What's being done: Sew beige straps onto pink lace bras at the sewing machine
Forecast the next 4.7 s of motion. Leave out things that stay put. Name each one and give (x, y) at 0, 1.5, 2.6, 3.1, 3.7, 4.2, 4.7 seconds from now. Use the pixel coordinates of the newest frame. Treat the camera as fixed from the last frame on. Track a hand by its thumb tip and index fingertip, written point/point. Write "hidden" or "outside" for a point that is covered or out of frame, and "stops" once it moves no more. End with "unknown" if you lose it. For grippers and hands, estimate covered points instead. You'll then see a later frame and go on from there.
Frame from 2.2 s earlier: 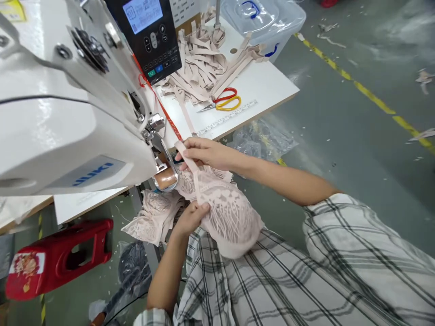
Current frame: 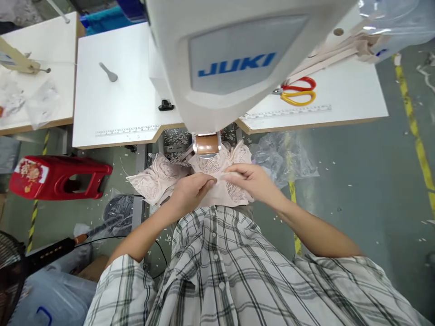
pink lace bra: (221, 188) (225, 184) (223, 180) (302, 181) (216, 167) (212, 166) (225, 158)
beige strap: (220, 177) (215, 168) (217, 163) (215, 155) (212, 145) (211, 145) hidden
left hand: (211, 182)/(214, 184) (209, 166)/(212, 168) (212, 163)/(215, 160) outside (189, 154)/(197, 145) (190, 153)/(202, 147) (200, 150)/(207, 141)
right hand: (224, 174)/(223, 177) (217, 171)/(212, 172) (222, 166)/(216, 169) unknown

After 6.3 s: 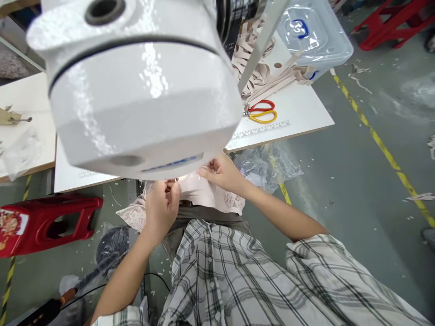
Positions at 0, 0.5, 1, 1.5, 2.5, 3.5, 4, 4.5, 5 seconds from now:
pink lace bra: (204, 192) (195, 252) (163, 248) (202, 218) (218, 208) (208, 216) (204, 214) (204, 209) (225, 210)
beige strap: hidden (181, 222) (141, 218) (186, 203) (188, 203) (195, 213) (189, 213) (187, 210) (192, 210)
red and yellow scissors: (258, 112) (258, 112) (258, 112) (258, 112) (258, 102) (215, 209) (219, 214) (214, 211) (244, 132)
left hand: (173, 184)/(172, 180) (169, 225)/(177, 222) (131, 236)/(140, 228) (181, 201)/(186, 205) (186, 201)/(185, 203) (192, 203)/(194, 210) (188, 199)/(189, 208) (185, 197)/(187, 206) (190, 201)/(192, 198)
right hand: (198, 169)/(194, 153) (183, 238)/(189, 245) (143, 228)/(140, 225) (188, 210)/(186, 208) (272, 101)/(263, 94) (214, 219)/(210, 202) (218, 228)/(213, 208) (215, 218)/(208, 205) (251, 137)/(249, 127)

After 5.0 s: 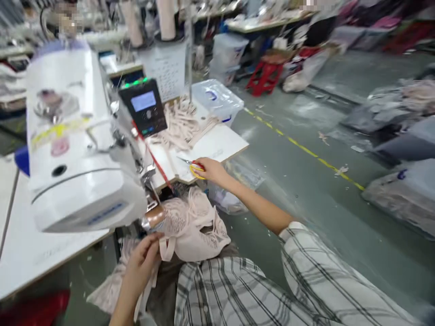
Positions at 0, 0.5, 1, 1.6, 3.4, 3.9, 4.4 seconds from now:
pink lace bra: (194, 237) (206, 248) (177, 227) (173, 221) (166, 228) (169, 239) (184, 258)
beige strap: (165, 248) (184, 227) (160, 214) hidden hidden (164, 212) (196, 254)
red and yellow scissors: (194, 168) (195, 155) stops
left hand: (161, 239)/(164, 236) (182, 237)/(185, 242) (159, 231)/(161, 223) (155, 224)/(157, 216) (144, 230)/(150, 224) (151, 238)/(155, 232) (169, 252)/(175, 253)
right hand: (198, 170)/(195, 164) (188, 244)/(181, 236) (159, 203)/(164, 200) (152, 196)/(153, 194) (152, 200)/(149, 196) (166, 213)/(167, 210) (196, 273)/(200, 279)

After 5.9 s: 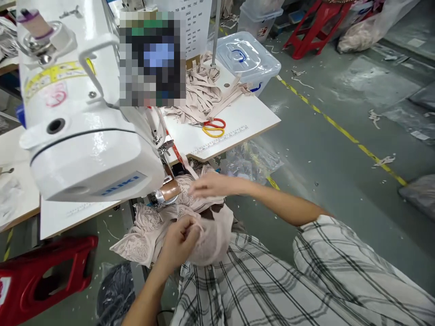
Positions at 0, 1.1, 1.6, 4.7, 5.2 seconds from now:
pink lace bra: (207, 235) (190, 232) (193, 236) (181, 214) (185, 211)
beige strap: (185, 163) (191, 214) (186, 211) hidden (169, 189)
left hand: (197, 227)/(199, 233) (178, 218)/(169, 236) (182, 221)/(171, 238) (168, 200)/(172, 196) (165, 203)/(169, 197)
right hand: (194, 194)/(190, 196) (197, 194)/(204, 200) (185, 224)/(184, 224) (162, 173)/(167, 172) (162, 172)/(164, 171)

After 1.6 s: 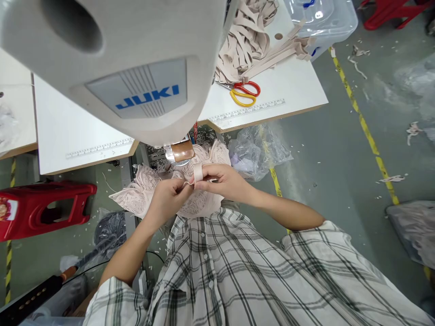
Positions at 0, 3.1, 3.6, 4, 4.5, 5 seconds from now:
pink lace bra: (200, 199) (192, 175) (197, 174) (204, 171) (211, 170) (205, 162)
beige strap: (198, 174) hidden (182, 146) (186, 143) (188, 141) hidden
left hand: (190, 184)/(175, 197) (179, 156)/(183, 154) (176, 160)/(180, 155) (185, 161)/(190, 155) (189, 163)/(190, 152) (197, 167)/(187, 146)
right hand: (196, 186)/(193, 186) (178, 125)/(184, 124) (177, 123)/(180, 122) (180, 121)/(181, 120) (186, 120)/(184, 118) (184, 124)/(188, 126)

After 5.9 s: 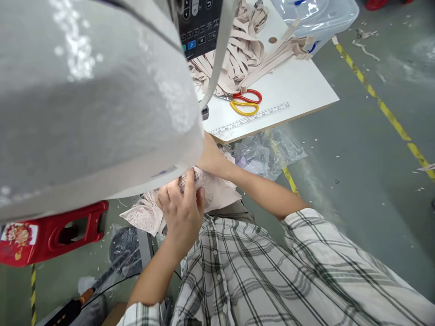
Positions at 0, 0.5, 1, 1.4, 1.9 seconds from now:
pink lace bra: (209, 190) (210, 189) (200, 197) stops
left hand: (201, 189)/(192, 168) (196, 190)/(182, 171) (176, 184)/(173, 179) (181, 187)/(173, 183) (174, 190)/(168, 183)
right hand: (183, 146)/(181, 146) (185, 143)/(184, 142) (195, 175)/(201, 167) (194, 176)/(201, 167) (191, 175)/(198, 165)

